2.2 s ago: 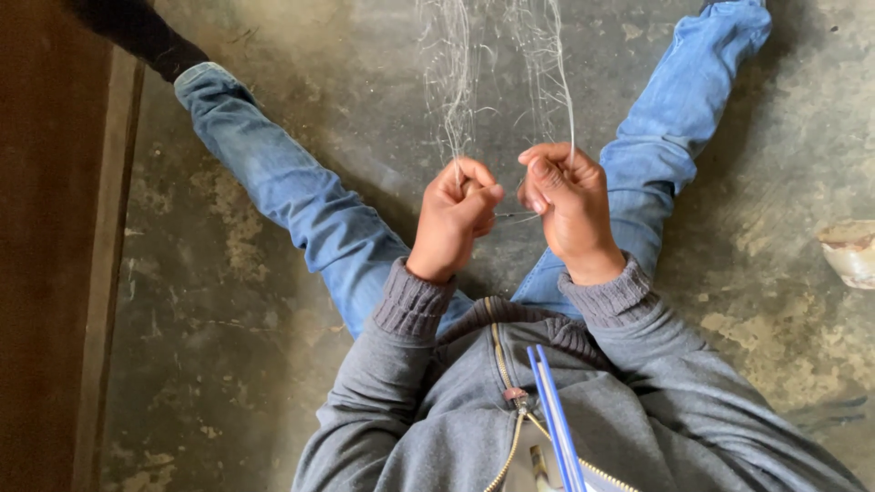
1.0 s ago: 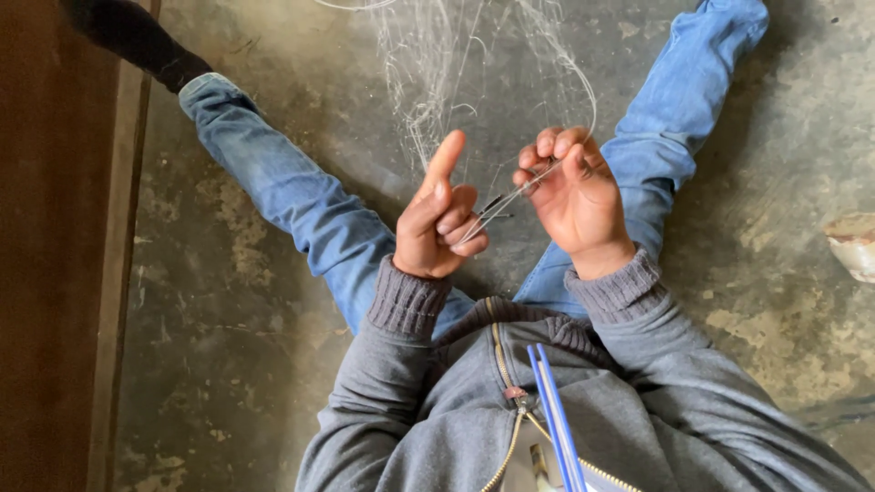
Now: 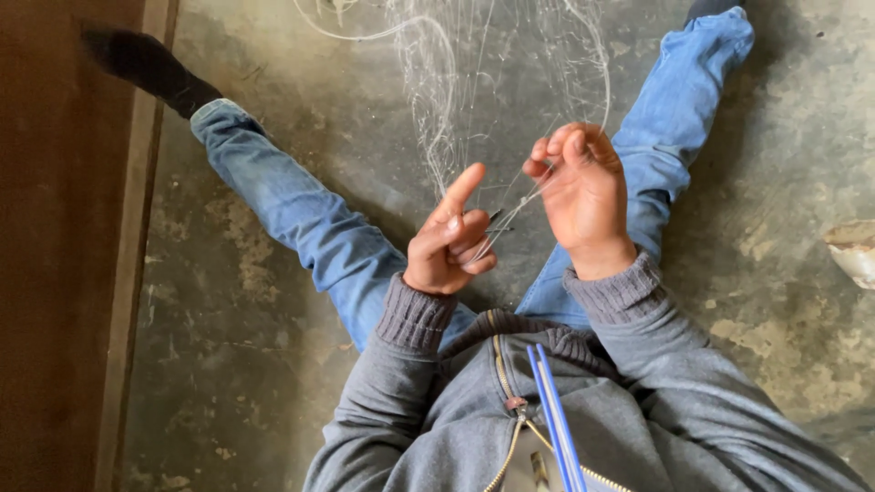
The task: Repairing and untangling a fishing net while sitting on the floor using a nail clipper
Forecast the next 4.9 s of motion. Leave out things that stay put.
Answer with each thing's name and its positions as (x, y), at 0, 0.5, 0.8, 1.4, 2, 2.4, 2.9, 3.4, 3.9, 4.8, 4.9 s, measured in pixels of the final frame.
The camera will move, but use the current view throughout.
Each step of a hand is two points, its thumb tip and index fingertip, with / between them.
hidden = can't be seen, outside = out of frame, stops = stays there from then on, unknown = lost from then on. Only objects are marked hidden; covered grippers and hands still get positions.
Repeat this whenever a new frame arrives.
translucent fishing net with white cord: (492, 89) (472, 75) (455, 62) (475, 71) (491, 70) (489, 78) (495, 84) (515, 81) (566, 78) (522, 80) (517, 80)
metal nail clipper: (498, 221) (498, 221) (498, 221) (498, 221) (498, 221) (498, 221) (498, 221) (498, 221) (498, 223) (478, 193) (483, 199)
left hand: (459, 226)/(477, 165) (409, 176)/(440, 152) (349, 168)/(376, 149) (386, 182)/(409, 173) (422, 204)/(443, 200) (408, 198)/(430, 188) (415, 189)/(439, 182) (423, 172)/(445, 165) (504, 259)/(496, 220) (491, 205)/(422, 133) (500, 207)/(458, 141)
right hand: (577, 135)/(565, 134) (578, 118)/(565, 114) (596, 100)/(581, 101) (615, 94)/(606, 101) (625, 112)/(622, 117) (598, 113)/(612, 121) (592, 133)/(624, 129) (599, 134)/(630, 141) (593, 140)/(626, 144) (547, 181)/(584, 168) (545, 186)/(580, 173)

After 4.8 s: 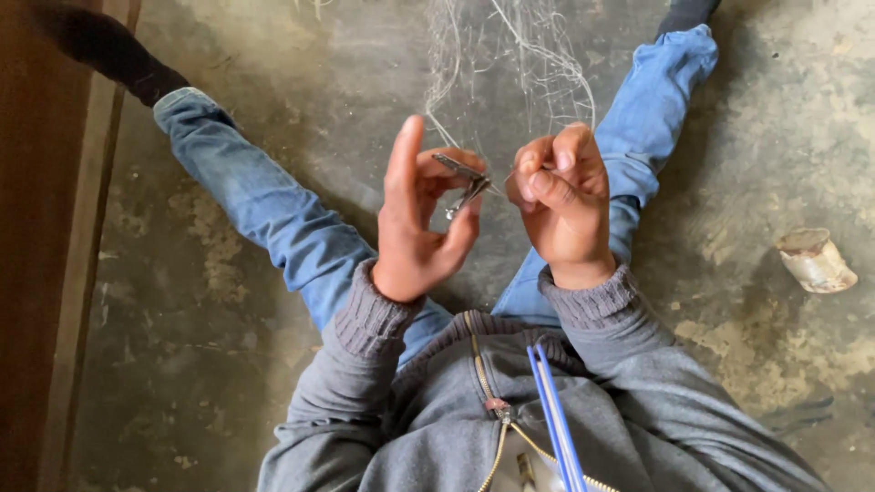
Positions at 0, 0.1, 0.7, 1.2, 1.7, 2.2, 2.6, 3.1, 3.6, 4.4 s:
translucent fishing net with white cord: (509, 75) (504, 75) (505, 78) (507, 78) (507, 83) (514, 85) (515, 87) (508, 87) (511, 86) (484, 93)
metal nail clipper: (465, 184) (470, 191) (473, 199) (469, 192) (405, 195) (474, 202) (477, 209) (447, 201) (467, 204) (439, 194)
left hand: (475, 200)/(407, 123) (484, 202)/(444, 133) (482, 213)/(441, 160) (479, 200)/(445, 166) (413, 197)/(380, 166) (522, 184)/(522, 179) (528, 199)/(530, 172) (492, 185)/(496, 189) (496, 189)/(501, 171) (474, 162)/(478, 164)
right hand: (531, 177)/(567, 166) (529, 182)/(563, 170) (523, 181)/(561, 179) (520, 181)/(560, 185) (541, 173)/(576, 161) (548, 170)/(587, 167) (550, 166)/(587, 163) (535, 185)/(583, 159) (543, 176)/(590, 155) (516, 187)/(554, 159)

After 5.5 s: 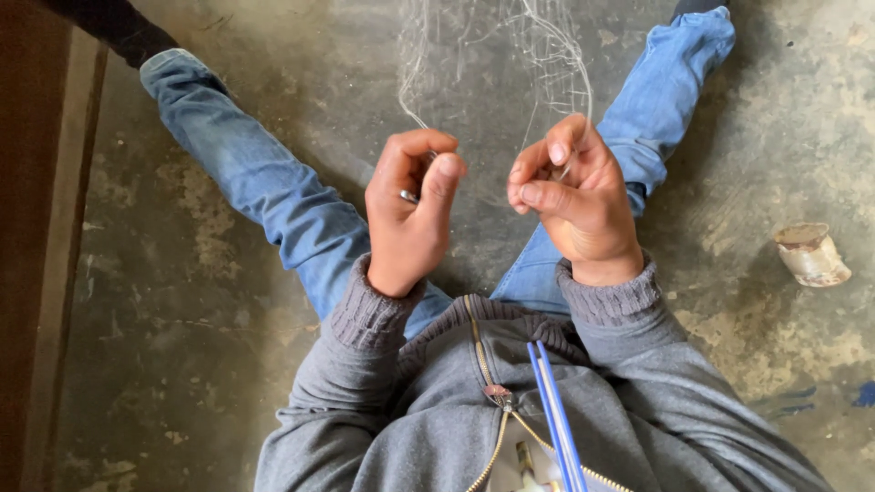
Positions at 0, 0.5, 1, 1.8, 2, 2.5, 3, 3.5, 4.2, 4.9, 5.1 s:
translucent fishing net with white cord: (495, 75) (510, 81) (527, 76) (529, 78) (527, 78) (517, 86) (517, 85) (517, 86) (497, 88) (507, 93) (507, 92)
metal nail clipper: (413, 189) (432, 173) (475, 216) (475, 211) (469, 211) (451, 194) (454, 198) (442, 194) (434, 200) (426, 197) (437, 220)
left hand: (448, 153)/(450, 139) (450, 201)/(405, 111) (480, 232)/(453, 190) (474, 219)/(458, 199) (471, 219)/(452, 205) (445, 213)/(409, 136) (493, 206)/(487, 137) (491, 175)/(491, 175) (479, 181)/(479, 187) (447, 227)/(438, 152) (458, 244)/(447, 168)
right hand: (520, 190)/(560, 157) (526, 189)/(565, 161) (516, 194)/(574, 169) (512, 197)/(571, 172) (512, 198)/(571, 173) (542, 195)/(577, 161) (527, 196)/(568, 164) (511, 201)/(570, 161) (502, 215)/(556, 163) (514, 216)/(566, 166) (513, 220)/(569, 170)

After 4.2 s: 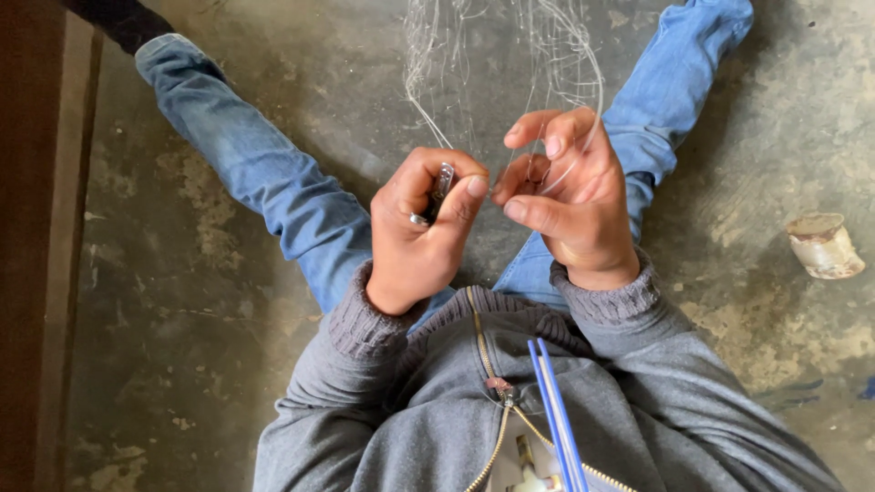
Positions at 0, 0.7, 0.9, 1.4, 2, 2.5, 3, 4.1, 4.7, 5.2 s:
translucent fishing net with white cord: (500, 75) (512, 81) (512, 80) (515, 78) (517, 78) (516, 79) (513, 80) (526, 57) (493, 55) (484, 54)
metal nail clipper: (435, 194) (426, 191) (437, 216) (460, 211) (464, 207) (461, 198) (463, 197) (423, 161) (375, 189) (374, 202)
left hand: (482, 174)/(481, 180) (447, 223)/(439, 144) (458, 241)/(447, 161) (457, 235)/(449, 148) (459, 231)/(454, 145) (457, 222)/(448, 139) (453, 222)/(450, 143) (454, 147)/(447, 169) (360, 153)/(378, 165) (368, 175)/(380, 175)
right hand: (505, 209)/(562, 154) (517, 210)/(573, 158) (517, 214)/(576, 162) (516, 216)/(568, 169) (515, 216)/(565, 169) (513, 213)/(562, 169) (512, 216)/(560, 170) (612, 169)/(624, 135) (614, 122)/(643, 86) (621, 72)/(639, 84)

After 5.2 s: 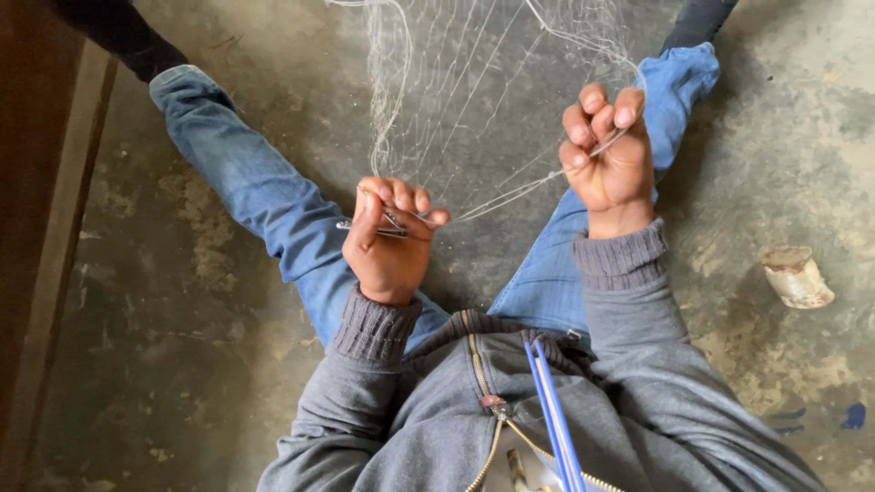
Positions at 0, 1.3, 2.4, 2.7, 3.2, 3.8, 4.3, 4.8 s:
translucent fishing net with white cord: (485, 96) (495, 87) (544, 75) (532, 76) (552, 76) (540, 75) stops
metal nail clipper: (380, 225) (394, 234) (404, 201) (413, 208) (452, 206) (504, 201) stops
left hand: (376, 200)/(387, 200) (395, 208)/(406, 215) (427, 228)/(403, 128) (442, 204)/(438, 157) (454, 212)/(455, 159) (500, 225)/(489, 204) (503, 214)/(486, 203) (504, 206)/(484, 199)
right hand: (606, 115)/(622, 126) (674, 117)/(544, 62) (672, 135)/(538, 75) (671, 133)/(546, 78) (682, 137)/(558, 82) (658, 157)/(540, 99) (645, 164)/(534, 105) (635, 169)/(529, 109)

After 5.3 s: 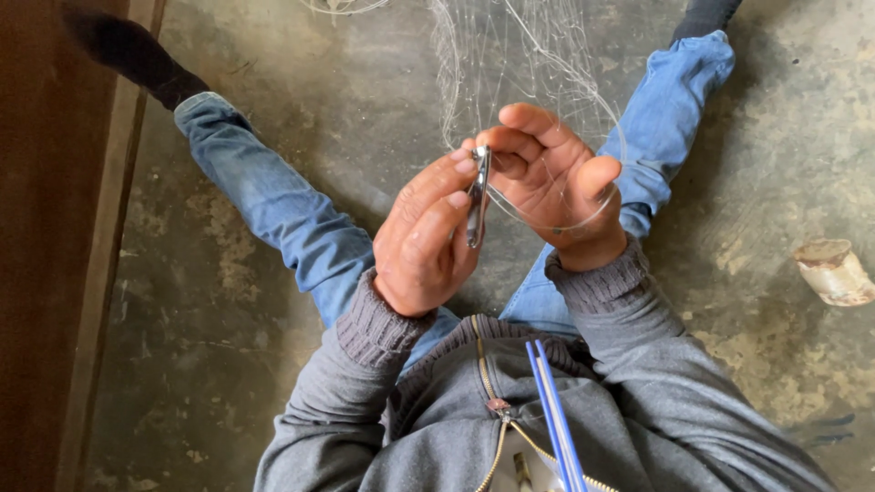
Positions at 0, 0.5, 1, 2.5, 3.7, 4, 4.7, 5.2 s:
translucent fishing net with white cord: (520, 79) (521, 82) (518, 88) (526, 90) (529, 79) (523, 76) (541, 85) (556, 79)
metal nail clipper: (479, 197) (465, 206) (457, 211) (455, 212) (427, 225) (457, 170) (451, 203) (444, 203)
left hand: (474, 211)/(459, 204) (462, 214)/(447, 203) (463, 221)/(419, 190) (456, 216)/(430, 209) (438, 233)/(411, 174) (452, 191)/(472, 129) (458, 231)/(470, 177) (458, 222)/(443, 160)
right hand: (609, 171)/(508, 114) (609, 177)/(507, 115) (662, 148)/(533, 110) (668, 147)/(533, 110) (711, 92)/(589, 70) (670, 80)/(588, 83) (740, 94)/(570, 63) (735, 114)/(543, 97)

